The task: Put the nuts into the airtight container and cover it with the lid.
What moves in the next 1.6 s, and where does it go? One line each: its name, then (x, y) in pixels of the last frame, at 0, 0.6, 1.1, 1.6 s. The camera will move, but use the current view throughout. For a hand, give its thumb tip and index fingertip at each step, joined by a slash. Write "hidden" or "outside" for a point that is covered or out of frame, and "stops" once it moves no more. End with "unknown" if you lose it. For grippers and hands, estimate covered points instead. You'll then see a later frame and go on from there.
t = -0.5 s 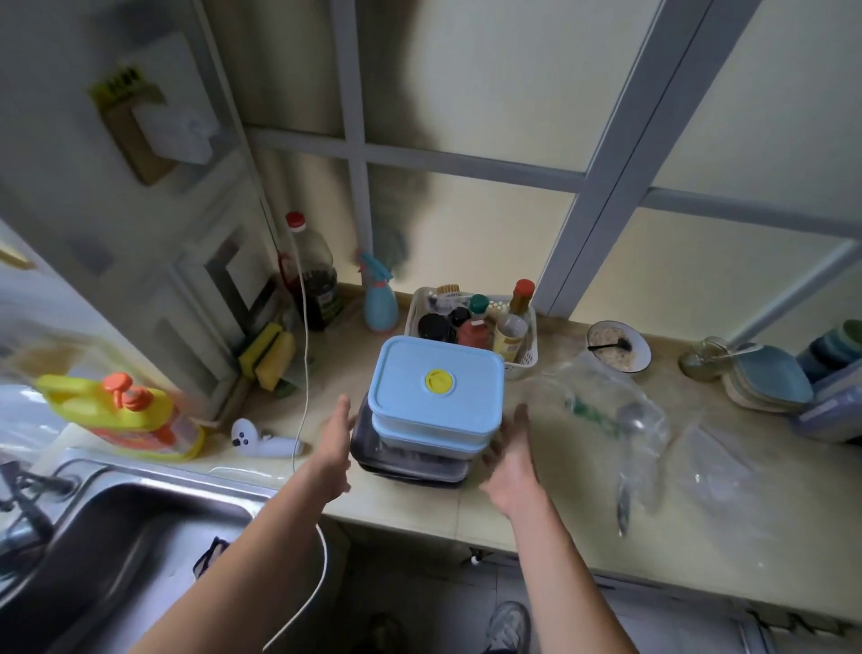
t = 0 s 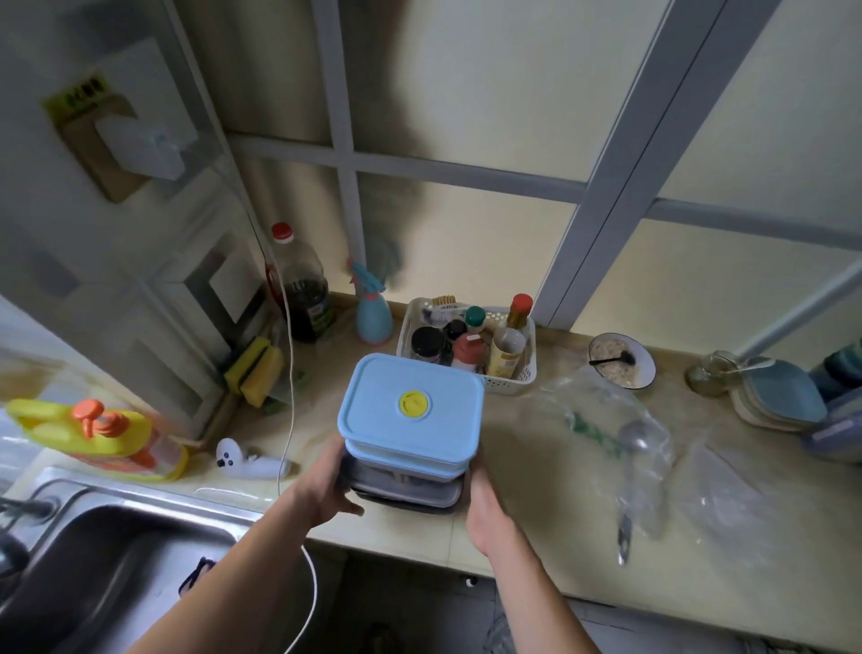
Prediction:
stack of food containers with blue lid: (409, 429) (407, 410) (421, 368) (427, 363)
left hand: (363, 429)/(371, 440) (359, 418)/(376, 423) (373, 378)/(380, 386) (381, 377)/(395, 380)
right hand: (471, 433)/(445, 440) (467, 421)/(442, 425) (469, 374)/(442, 387) (473, 375)/(446, 379)

